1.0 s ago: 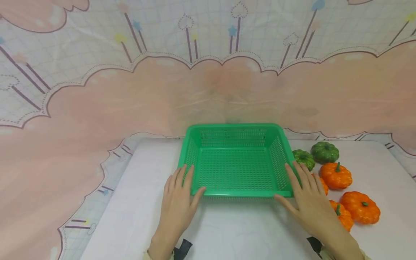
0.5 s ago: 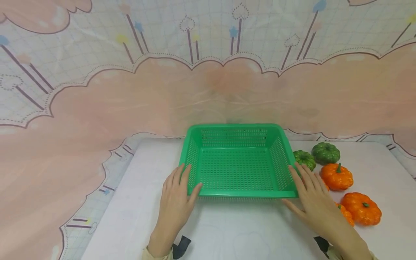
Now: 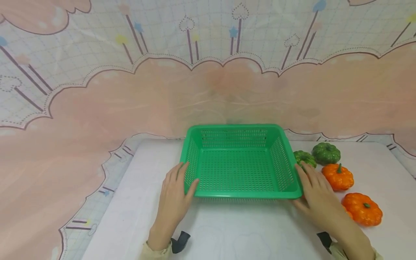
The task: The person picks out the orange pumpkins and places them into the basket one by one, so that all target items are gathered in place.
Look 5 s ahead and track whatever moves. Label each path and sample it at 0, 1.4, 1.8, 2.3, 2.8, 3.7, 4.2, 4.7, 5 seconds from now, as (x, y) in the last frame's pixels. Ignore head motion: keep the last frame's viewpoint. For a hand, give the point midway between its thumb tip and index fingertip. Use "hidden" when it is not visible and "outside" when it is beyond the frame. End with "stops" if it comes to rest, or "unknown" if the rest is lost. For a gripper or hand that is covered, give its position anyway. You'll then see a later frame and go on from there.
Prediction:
small orange pumpkin: (317, 187) (317, 187) (317, 187) (315, 188) (316, 187) (316, 178) (317, 171) (317, 166) (315, 163)
left hand: (188, 171) (181, 165) stops
right hand: (288, 181) (300, 179) (303, 182) (302, 184) (302, 184) (303, 174) (304, 167) (304, 163) (303, 159)

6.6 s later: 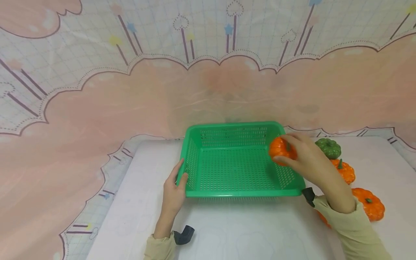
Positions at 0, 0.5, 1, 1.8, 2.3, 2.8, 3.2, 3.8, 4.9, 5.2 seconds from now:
small orange pumpkin: (283, 151) (268, 150) (258, 151) (248, 151) (243, 150) (239, 150) (235, 150) (231, 151) (227, 152) (227, 153)
right hand: (272, 148) (258, 148) (248, 150) (237, 150) (232, 150) (228, 150) (224, 150) (221, 150) (217, 152) (216, 152)

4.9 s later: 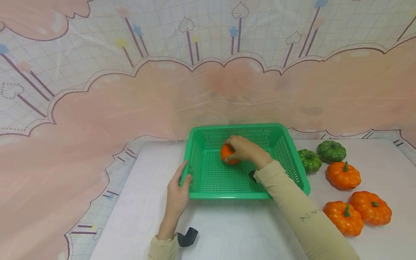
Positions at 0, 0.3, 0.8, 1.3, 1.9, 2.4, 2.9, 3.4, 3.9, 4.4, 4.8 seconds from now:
right hand: (220, 153) (220, 154) (218, 154) (217, 153) (216, 150) (221, 149) (226, 151) (233, 156) (242, 160) (252, 162) (256, 164)

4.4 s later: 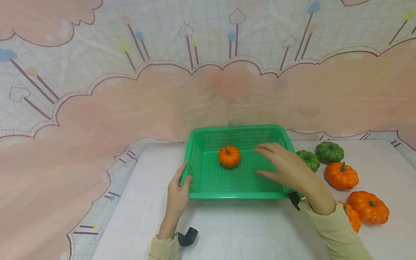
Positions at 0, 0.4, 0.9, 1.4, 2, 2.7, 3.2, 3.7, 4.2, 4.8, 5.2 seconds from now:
right hand: (251, 162) (255, 164) (263, 166) (270, 171) (279, 177) (291, 183) (298, 189) (306, 194) (312, 201) (312, 207) (314, 208)

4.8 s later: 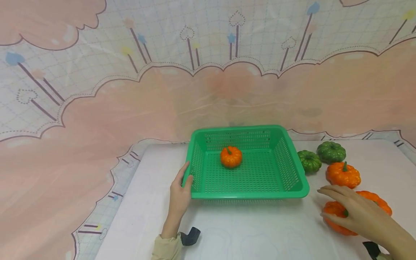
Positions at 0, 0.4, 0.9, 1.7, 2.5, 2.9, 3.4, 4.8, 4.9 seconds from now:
wide orange pumpkin: (342, 218) (342, 218) (342, 218) (342, 219) (338, 211) (336, 207) (334, 200) (323, 185) (321, 183)
right hand: (314, 206) (315, 208) (318, 210) (320, 214) (316, 207) (314, 204) (313, 196) (301, 184) (300, 182)

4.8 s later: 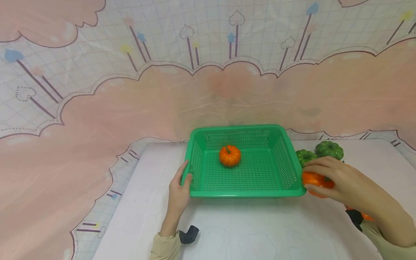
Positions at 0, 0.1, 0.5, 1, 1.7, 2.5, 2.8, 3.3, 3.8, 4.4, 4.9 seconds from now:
wide orange pumpkin: (320, 183) (319, 181) (312, 177) (304, 173) (296, 170) (286, 167) (283, 166) (278, 165) (275, 164) (271, 161) (266, 160)
right hand: (299, 182) (298, 181) (292, 176) (285, 172) (278, 169) (268, 167) (265, 166) (262, 165) (259, 163) (254, 162) (250, 160)

